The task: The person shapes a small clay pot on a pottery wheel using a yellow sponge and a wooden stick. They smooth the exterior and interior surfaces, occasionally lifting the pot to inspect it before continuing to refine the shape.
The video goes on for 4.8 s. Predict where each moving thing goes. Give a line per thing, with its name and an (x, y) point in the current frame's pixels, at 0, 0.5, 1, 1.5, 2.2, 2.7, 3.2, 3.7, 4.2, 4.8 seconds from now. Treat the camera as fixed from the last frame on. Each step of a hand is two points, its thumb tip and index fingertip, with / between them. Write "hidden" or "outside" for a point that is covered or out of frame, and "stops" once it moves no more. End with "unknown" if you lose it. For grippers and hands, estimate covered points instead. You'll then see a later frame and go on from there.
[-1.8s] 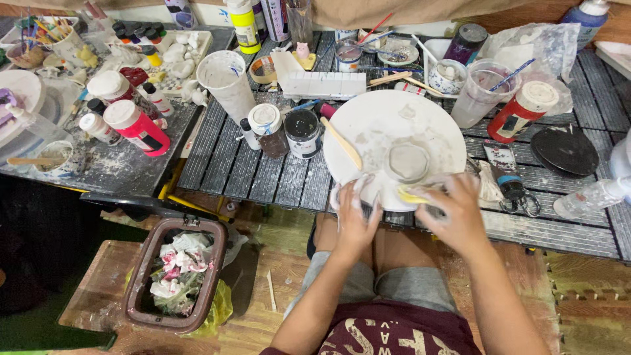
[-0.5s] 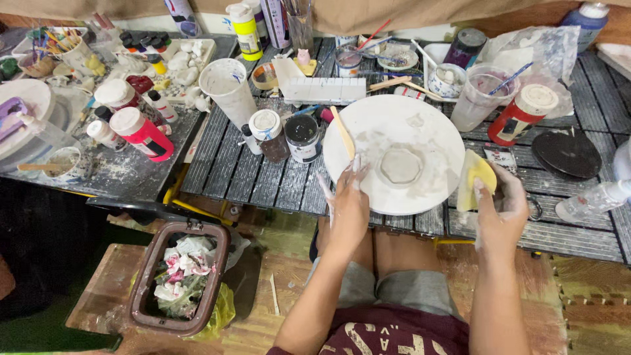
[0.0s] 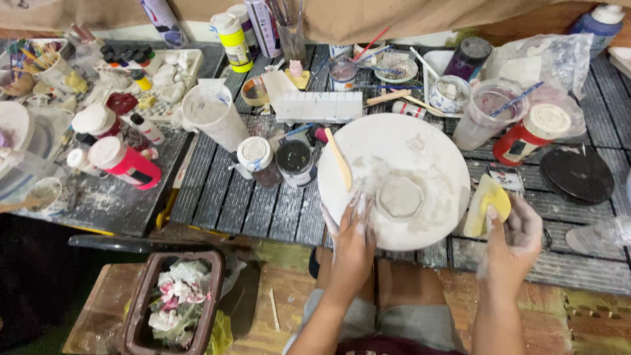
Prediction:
yellow sponge: (488, 205) (450, 152) (428, 183) (441, 195) (426, 184) (395, 170) (358, 176) (382, 168) (430, 209) (488, 246)
white round pottery wheel: (393, 181) (396, 181) (397, 181) (401, 182) (398, 184) (400, 183) (398, 187) (399, 183) (399, 188) (410, 194)
small gray clay pot: (399, 196) (401, 202) (401, 202) (401, 202) (397, 202) (387, 200) (385, 199) (385, 199) (392, 202) (416, 204)
wooden modeling stick: (338, 159) (346, 155) (346, 155) (346, 155) (351, 150) (361, 138) (365, 132) (365, 132) (355, 148) (351, 172)
left hand: (370, 230)/(369, 200) (366, 229)/(351, 192) (366, 226)/(352, 189) (369, 230)/(355, 191) (364, 225)/(352, 189) (344, 202)/(336, 169) (340, 198)/(312, 163) (339, 201)/(332, 171) (368, 241)/(360, 200) (417, 258)/(380, 217)
right hand: (491, 210)/(513, 197) (454, 155)/(466, 137) (430, 188)/(425, 178) (442, 195)/(438, 181) (430, 188)/(425, 176) (401, 174)/(387, 167) (366, 182)/(354, 186) (390, 170)/(375, 168) (429, 204)/(432, 193) (495, 242)/(495, 234)

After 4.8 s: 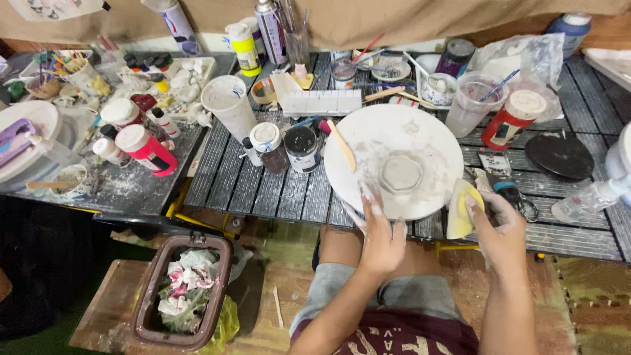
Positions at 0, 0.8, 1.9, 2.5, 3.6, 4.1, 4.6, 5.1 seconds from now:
yellow sponge: (464, 207) (447, 203) (436, 213) (435, 213) (424, 205) (441, 208) (429, 194) (433, 191)
small gray clay pot: (400, 173) (388, 173) (382, 173) (380, 170) (398, 175) (408, 170) (415, 162) (416, 163)
wooden modeling stick: (342, 145) (343, 136) (358, 126) (357, 122) (338, 148) (339, 162) (343, 171) (344, 174)
left hand: (402, 219)/(368, 185) (377, 215)/(347, 182) (374, 217)/(341, 190) (367, 213)/(325, 188) (382, 219)/(352, 195) (382, 221)/(365, 195) (397, 219)/(374, 195) (402, 218)/(377, 195)
right hand: (470, 202)/(470, 196) (461, 200)/(460, 193) (447, 211)/(444, 199) (447, 213)/(449, 204) (431, 214)/(425, 199) (440, 217)/(437, 198) (432, 208)/(427, 193) (444, 201)/(435, 189)

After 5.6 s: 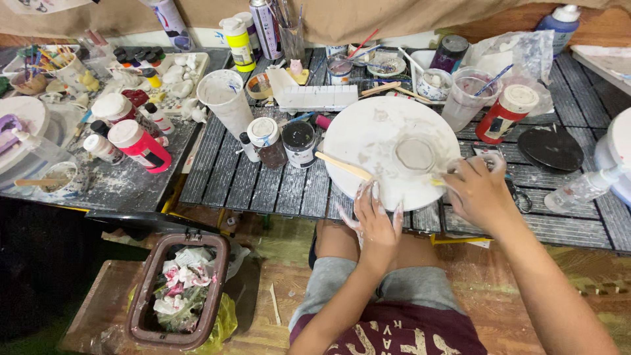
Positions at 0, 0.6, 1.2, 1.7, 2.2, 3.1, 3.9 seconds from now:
yellow sponge: (439, 180) (452, 179) (462, 171) (405, 174) (438, 139) (398, 141) (409, 138)
small gray clay pot: (415, 155) (415, 155) (413, 163) (407, 158) (402, 164) (394, 163) (395, 159)
wooden modeling stick: (344, 166) (344, 166) (340, 159) (340, 153) (338, 142) (344, 127) (345, 123)
left hand: (401, 212)/(376, 186) (402, 211)/(374, 186) (383, 204)/(364, 179) (385, 197)/(375, 167) (370, 187)/(365, 157) (368, 173)/(360, 142) (373, 167)/(365, 135)
right hand: (451, 191)/(442, 178) (455, 191)/(444, 183) (465, 182)/(460, 162) (416, 181)/(406, 168) (440, 148)/(434, 126) (403, 142)/(392, 134) (412, 139)/(411, 129)

